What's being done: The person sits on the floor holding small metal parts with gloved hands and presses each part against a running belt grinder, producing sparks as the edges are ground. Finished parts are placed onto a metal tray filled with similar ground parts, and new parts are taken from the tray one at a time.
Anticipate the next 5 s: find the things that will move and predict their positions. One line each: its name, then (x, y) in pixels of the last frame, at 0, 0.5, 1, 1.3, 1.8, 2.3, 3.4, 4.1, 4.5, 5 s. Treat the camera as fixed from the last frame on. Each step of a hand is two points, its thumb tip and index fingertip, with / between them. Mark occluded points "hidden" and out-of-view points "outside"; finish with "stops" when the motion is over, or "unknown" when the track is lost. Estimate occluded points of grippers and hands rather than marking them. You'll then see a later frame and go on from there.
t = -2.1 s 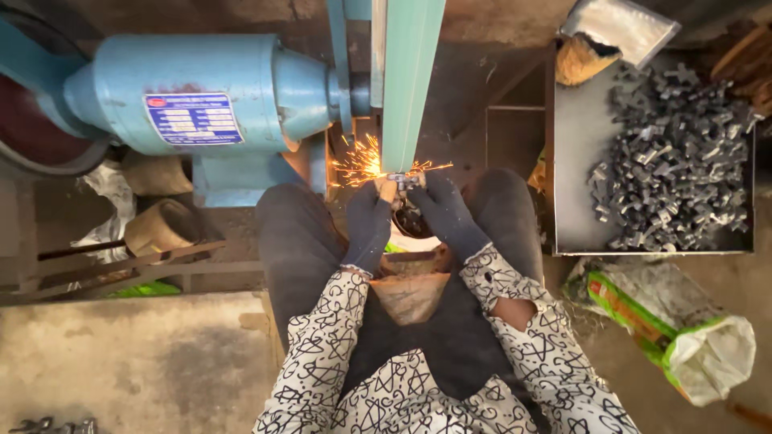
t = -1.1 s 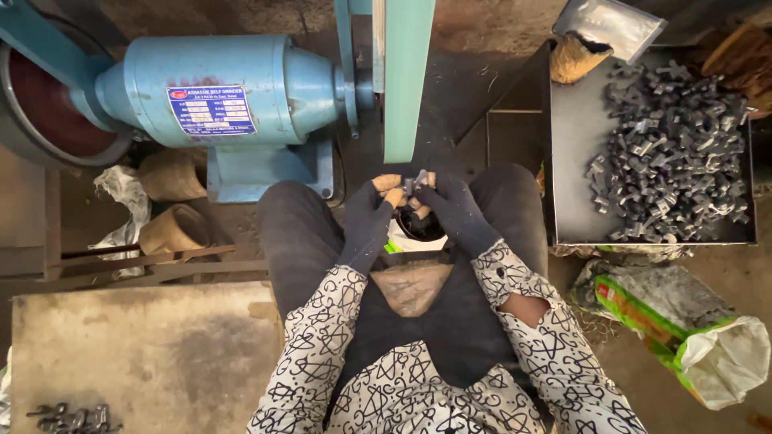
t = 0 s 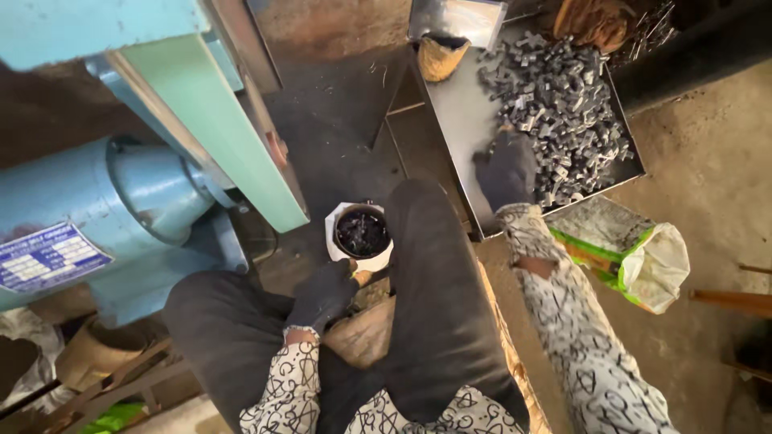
small metal part: hidden (327, 230) (305, 243) (309, 224) (315, 223) (317, 215) (326, 217) (312, 214) (327, 209) hidden
left hand: (364, 270)/(353, 258) (299, 226)/(319, 222) (289, 236)/(305, 230) (299, 234)/(306, 226) (300, 236)/(303, 226) (313, 236)/(313, 229) (316, 227)/(316, 220) (304, 224)/(308, 224) (315, 226)/(316, 222) (356, 264)/(340, 250)
right hand: (471, 154)/(481, 147) (348, 211)/(349, 197) (308, 255)/(307, 263) (308, 240)/(312, 247) (324, 236)/(320, 227) (328, 229)/(320, 225) (338, 223)/(329, 219) (321, 216)/(322, 217) (342, 211)/(337, 205) (487, 61)/(509, 41)

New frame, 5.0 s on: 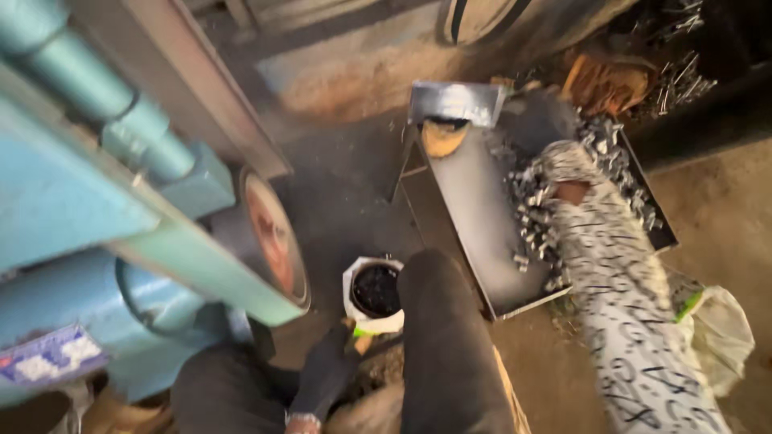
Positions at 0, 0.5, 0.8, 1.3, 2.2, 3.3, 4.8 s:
small metal part: hidden hidden hidden (390, 242) (313, 294) (323, 289) (322, 313)
left hand: (365, 338)/(350, 320) (362, 337)/(350, 323) (359, 335)/(347, 323) (330, 309)/(336, 288) (306, 309)/(314, 298) (318, 305)/(320, 302) (301, 307)/(321, 304)
right hand: (497, 131)/(518, 110) (465, 193)/(467, 178) (481, 187)/(488, 172) (388, 256)/(397, 248) (315, 314)/(314, 310) (331, 303)/(327, 295) (341, 314)/(330, 302)

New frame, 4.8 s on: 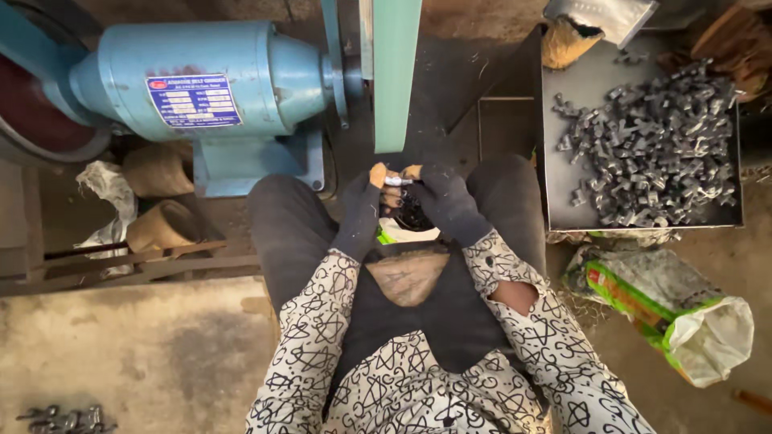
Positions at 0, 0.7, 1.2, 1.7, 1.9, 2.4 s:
small metal part: (397, 181) (403, 165) (413, 157) (418, 175) (419, 181) hidden
left hand: (379, 170)/(394, 176) (391, 170)/(392, 166) (398, 167)/(404, 168) (408, 179)/(412, 169) (411, 182)/(417, 169) (432, 225)/(423, 207)
right hand: (415, 186)/(411, 171) (407, 172)/(404, 171) (416, 158)/(413, 158) (436, 181)/(433, 167) (433, 188)/(434, 173) (523, 128)/(546, 101)

